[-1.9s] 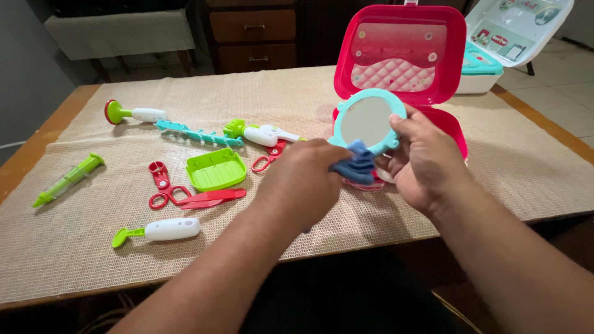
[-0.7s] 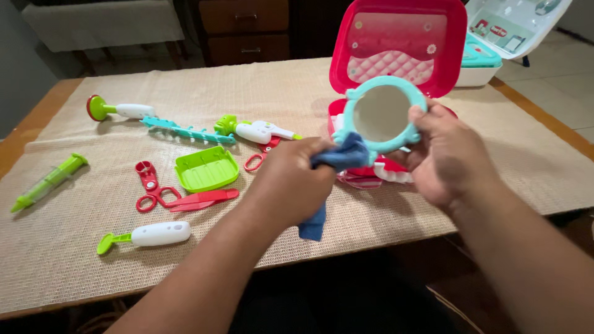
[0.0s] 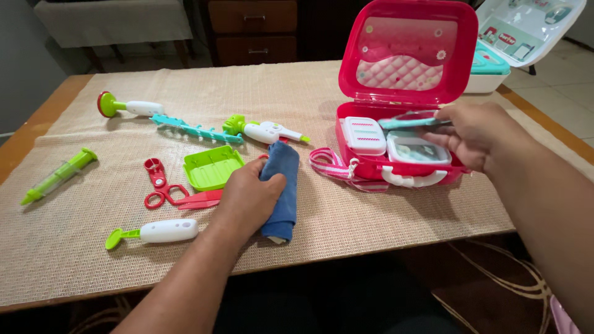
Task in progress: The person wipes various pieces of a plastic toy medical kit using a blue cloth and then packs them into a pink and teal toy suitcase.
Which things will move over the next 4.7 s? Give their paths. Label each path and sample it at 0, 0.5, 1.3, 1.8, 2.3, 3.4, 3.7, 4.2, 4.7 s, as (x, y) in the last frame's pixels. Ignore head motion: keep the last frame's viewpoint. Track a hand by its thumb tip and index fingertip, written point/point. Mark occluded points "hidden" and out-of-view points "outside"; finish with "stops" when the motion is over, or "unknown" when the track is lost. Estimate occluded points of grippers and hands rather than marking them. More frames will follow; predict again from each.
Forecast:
blue cloth: (281, 190) (279, 192) (270, 195) (270, 195) (270, 195) (284, 193) (281, 195) (316, 187) (317, 203)
shallow green plastic tray: hidden hidden hidden (11, 253) (80, 215) stops
left hand: (280, 178)/(277, 167) (276, 173)/(262, 155) outside (63, 255)/outside (176, 170)/(152, 160) (293, 178)/(264, 159) (290, 180)/(263, 161) (327, 159)/(313, 156) (354, 177)/(345, 152)
right hand: (438, 110)/(438, 115) (430, 125)/(445, 112) (376, 120)/(383, 102) (375, 126)/(381, 110) (430, 146)/(431, 133) (468, 181)/(466, 166) (469, 182)/(467, 166) (471, 185)/(469, 171) (464, 184)/(460, 168)

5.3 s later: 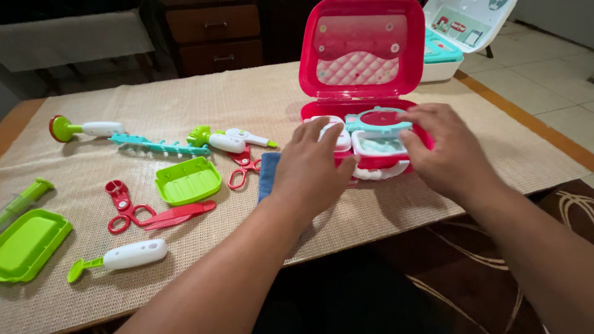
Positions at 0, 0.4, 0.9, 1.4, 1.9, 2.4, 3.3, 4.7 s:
teal toy mirror: (380, 120) (383, 116) (391, 119) (408, 121) stops
light pink Beauty panel: hidden hidden hidden hidden outside outside outside (517, 69)
left hand: (355, 160)/(337, 123) (376, 160)/(358, 132) (381, 158)/(355, 129) (429, 155)/(420, 129) (557, 230)/(579, 206) (528, 219)/(555, 190) (531, 238)/(554, 194) (250, 157)/(237, 154)
right hand: (404, 136)/(402, 120) (385, 143)/(381, 123) (392, 145)/(395, 121) (433, 146)/(440, 125) (584, 249)/outside (586, 302)/(584, 304) outside (563, 80)/(566, 55)

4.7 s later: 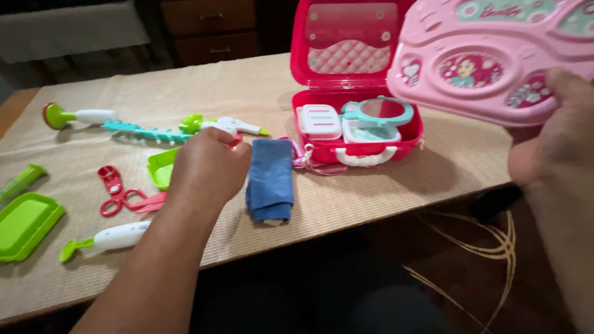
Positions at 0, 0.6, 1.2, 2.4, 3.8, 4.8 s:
blue cloth: (271, 180) (276, 186) (234, 63) (309, 56) (324, 110) (180, 103)
light pink Beauty panel: (497, 54) (387, 97) (284, 110) (226, 114) (246, 117) (223, 139)
left hand: (245, 146)/(233, 144) (273, 179)/(248, 178) (239, 73)/(226, 69) (303, 99)/(296, 41) (297, 129)/(320, 105) (170, 114)/(171, 99)
right hand: (542, 65)/(546, 42) (444, 103)/(434, 90) (342, 112)/(335, 87) (307, 105)/(294, 75) (358, 49)/(314, 69) (307, 82)/(291, 68)

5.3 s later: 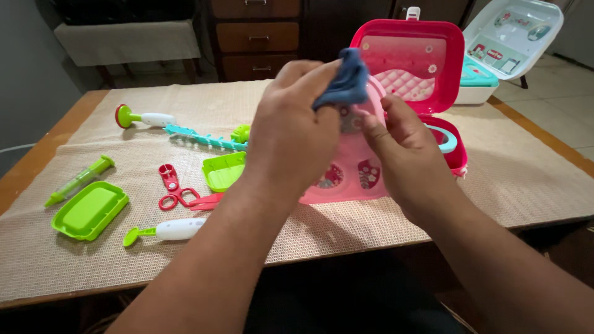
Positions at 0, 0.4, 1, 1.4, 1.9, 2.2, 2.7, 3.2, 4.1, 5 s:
blue cloth: (345, 82) (267, 121) (279, 116) (347, 86) (363, 102) (353, 142) (324, 97) (248, 116) (278, 70) (302, 136)
light pink Beauty panel: (332, 142) (332, 141) (333, 141) (337, 143) (344, 151) (341, 144) (344, 148) (342, 119) (338, 143) (328, 157)
left hand: (329, 100)/(343, 62) (263, 132)/(264, 109) (275, 128)/(278, 106) (330, 112)/(341, 61) (345, 139)/(362, 86) (340, 162)/(349, 128) (307, 123)/(315, 83) (255, 86)/(263, 98) (291, 64)/(291, 72) (300, 132)/(309, 114)
right hand: (365, 118)/(353, 105) (375, 117)/(358, 108) (372, 113)/(356, 106) (361, 111)/(341, 97) (396, 93)/(358, 106) (382, 100)/(364, 108) (363, 114)/(349, 116) (419, 92)/(398, 84) (346, 108)/(339, 99) (351, 123)/(347, 101)

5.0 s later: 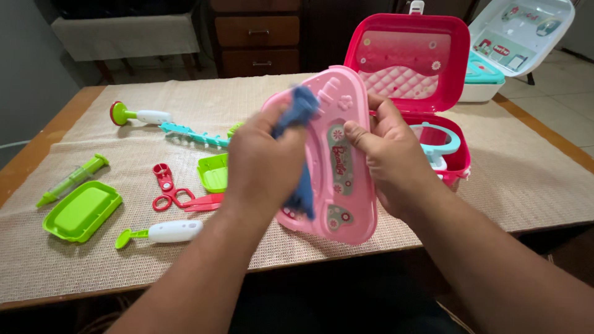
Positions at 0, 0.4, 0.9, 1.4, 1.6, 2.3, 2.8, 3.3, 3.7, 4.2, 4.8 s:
blue cloth: (299, 135) (320, 94) (317, 101) (283, 83) (331, 77) (296, 87) (274, 116) (328, 122) (286, 111) (308, 154) (335, 155)
light pink Beauty panel: (325, 155) (331, 157) (328, 160) (333, 153) (334, 154) (329, 151) (334, 149) stops
left hand: (296, 131)/(305, 112) (321, 123)/(318, 82) (318, 118)/(319, 88) (285, 91)/(279, 57) (318, 99)/(328, 54) (284, 109)/(287, 72) (274, 115)/(275, 115) (328, 142)/(327, 120) (289, 113)/(291, 109) (309, 131)/(314, 143) (335, 186)/(330, 147)
right hand: (348, 121)/(345, 98) (347, 125)/(345, 103) (347, 130)/(347, 107) (358, 113)/(360, 91) (351, 107)/(345, 85) (357, 107)/(347, 89) (368, 103)/(363, 83) stops

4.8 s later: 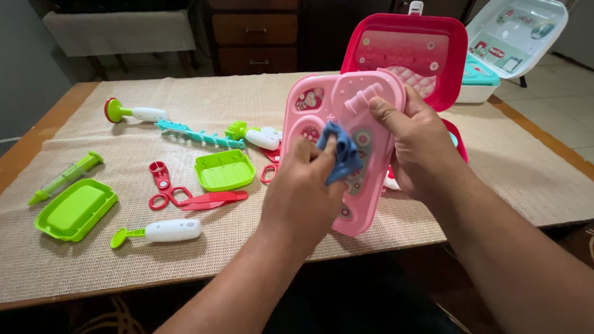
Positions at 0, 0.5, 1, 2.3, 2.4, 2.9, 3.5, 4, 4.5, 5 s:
blue cloth: (340, 152) (312, 116) (278, 162) (298, 83) (281, 81) (287, 128) (282, 126) (232, 121) (241, 76) (331, 112)
light pink Beauty panel: (340, 149) (341, 149) (344, 140) (339, 129) (337, 130) (360, 115) (363, 113) (332, 113) (337, 140) (319, 145)
left hand: (339, 184)/(334, 144) (308, 141)/(310, 108) (277, 134)/(282, 154) (279, 107)/(289, 56) (269, 105)/(276, 54) (278, 130)/(291, 110) (271, 142)/(280, 103) (245, 111)/(251, 101) (260, 91)/(266, 85) (357, 140)/(366, 79)
right hand: (375, 98)/(370, 82) (376, 98)/(372, 80) (388, 90)/(381, 73) (392, 68)/(383, 48) (391, 71)/(383, 53) (422, 64)/(415, 42) (440, 71)/(428, 53) (411, 97)/(405, 78) (397, 104)/(378, 102) (379, 113)/(362, 98)

